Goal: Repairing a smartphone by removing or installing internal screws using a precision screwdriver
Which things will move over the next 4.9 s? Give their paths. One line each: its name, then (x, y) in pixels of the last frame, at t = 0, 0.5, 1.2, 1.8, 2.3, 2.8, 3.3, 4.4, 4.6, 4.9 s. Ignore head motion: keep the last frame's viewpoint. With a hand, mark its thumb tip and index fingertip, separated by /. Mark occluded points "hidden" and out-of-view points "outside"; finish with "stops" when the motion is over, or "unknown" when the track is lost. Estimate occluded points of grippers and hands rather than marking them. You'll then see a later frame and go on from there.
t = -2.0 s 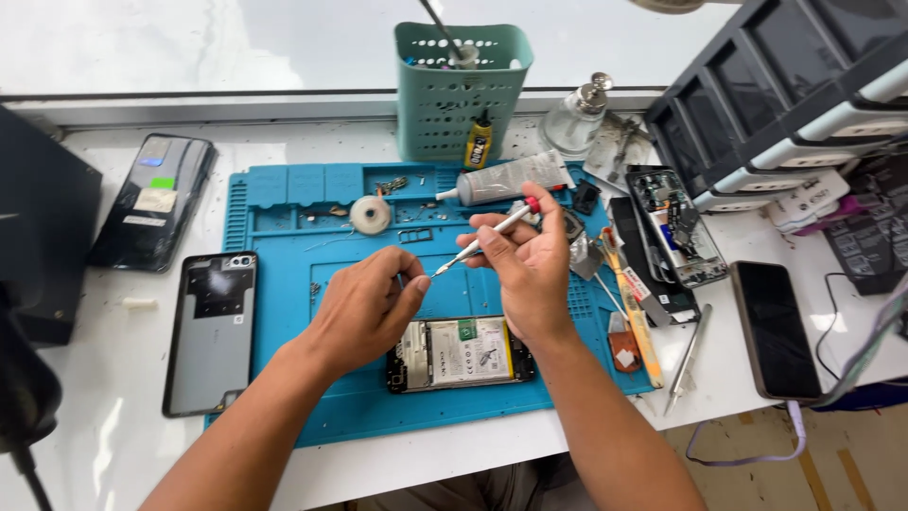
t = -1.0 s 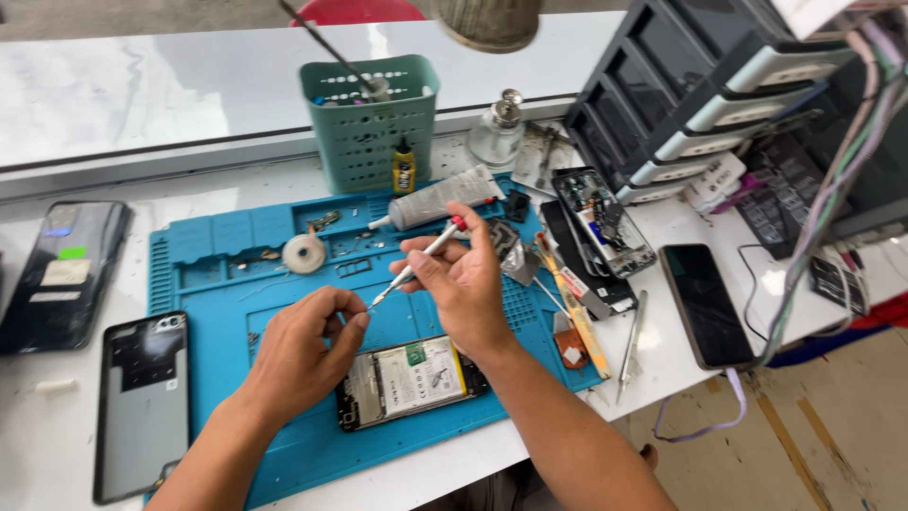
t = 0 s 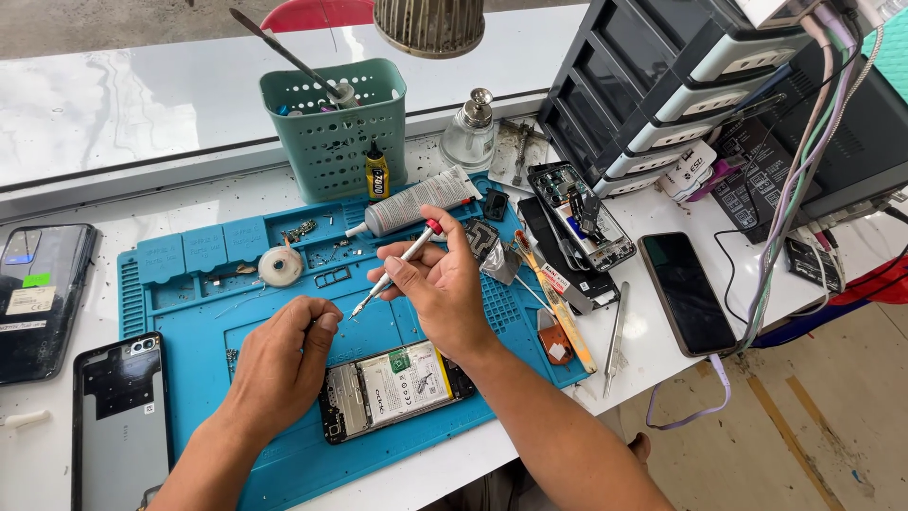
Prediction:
left hand: (331, 321)/(335, 320) (329, 320)/(335, 315) (331, 329)/(332, 325) (329, 333)/(330, 332) (327, 338)/(325, 341) (324, 331)/(327, 342) (327, 323)/(329, 343) (337, 319)/(340, 321) stops

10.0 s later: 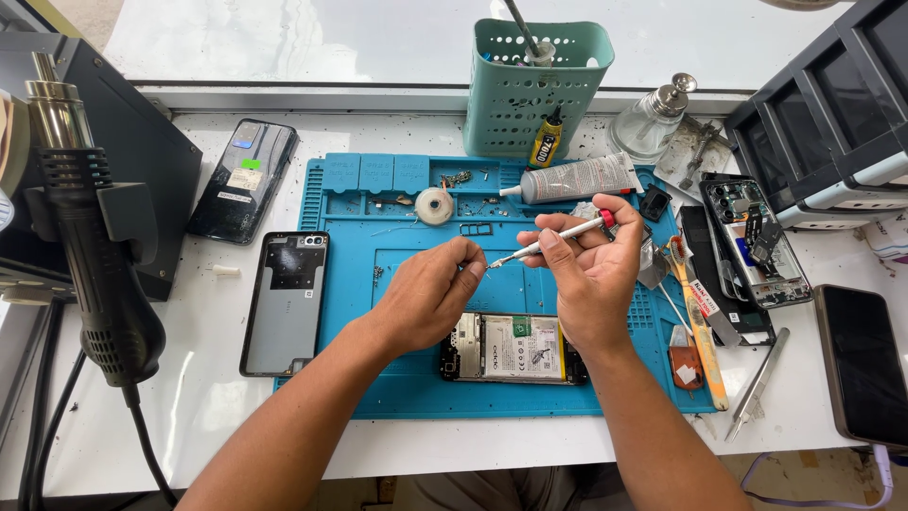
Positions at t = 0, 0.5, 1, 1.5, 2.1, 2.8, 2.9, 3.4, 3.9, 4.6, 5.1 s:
right hand: (546, 233)/(594, 200) (547, 232)/(596, 200) (544, 234)/(596, 195) (539, 238)/(598, 184) (537, 238)/(604, 183) (539, 238)/(599, 186) stops

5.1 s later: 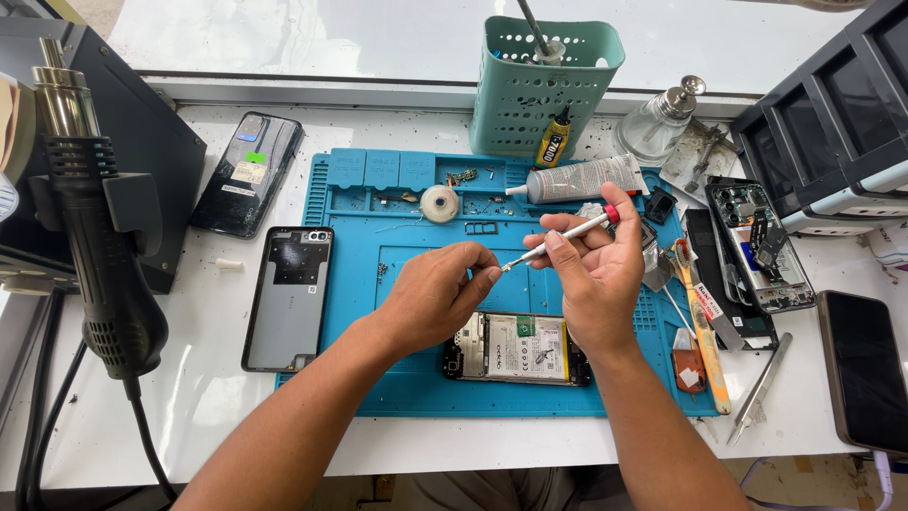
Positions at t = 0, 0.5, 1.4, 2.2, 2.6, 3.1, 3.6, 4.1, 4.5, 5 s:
silver precision screwdriver with red cap: (560, 240) (561, 240) (527, 281) (515, 290) (510, 289) (496, 309) (497, 313) (505, 301) stops
left hand: (492, 266)/(492, 271) (494, 267)/(494, 269) (453, 234)/(451, 234) (468, 248)/(465, 245) stops
right hand: (552, 236)/(605, 188) (553, 234)/(606, 188) (518, 277)/(542, 226) (502, 295)/(515, 243) (501, 302)/(503, 248) (501, 319)/(483, 273) (495, 327)/(479, 290) (484, 325)/(492, 280) (492, 315)/(488, 283) (493, 312)/(487, 279)

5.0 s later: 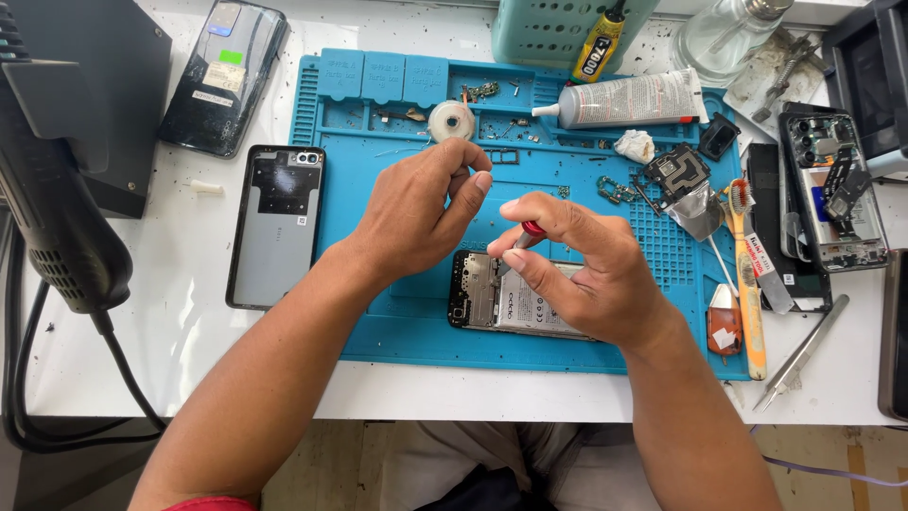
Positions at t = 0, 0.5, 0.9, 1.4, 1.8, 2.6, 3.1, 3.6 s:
silver precision screwdriver with red cap: (522, 243) (529, 230) (529, 226) (533, 222) stops
left hand: (485, 179)/(484, 173) (482, 176)/(482, 171) (480, 176)/(482, 172) (488, 177)/(483, 181) (491, 179)/(485, 184) (491, 182)/(480, 196) (491, 186)/(478, 201) (493, 197)/(476, 205)
right hand: (509, 257)/(506, 216) (502, 246)/(503, 194) (508, 241)/(506, 187) (512, 235)/(512, 181) (513, 235)/(512, 178) (510, 234)/(509, 176) (508, 234)/(509, 175) (511, 240)/(512, 184)

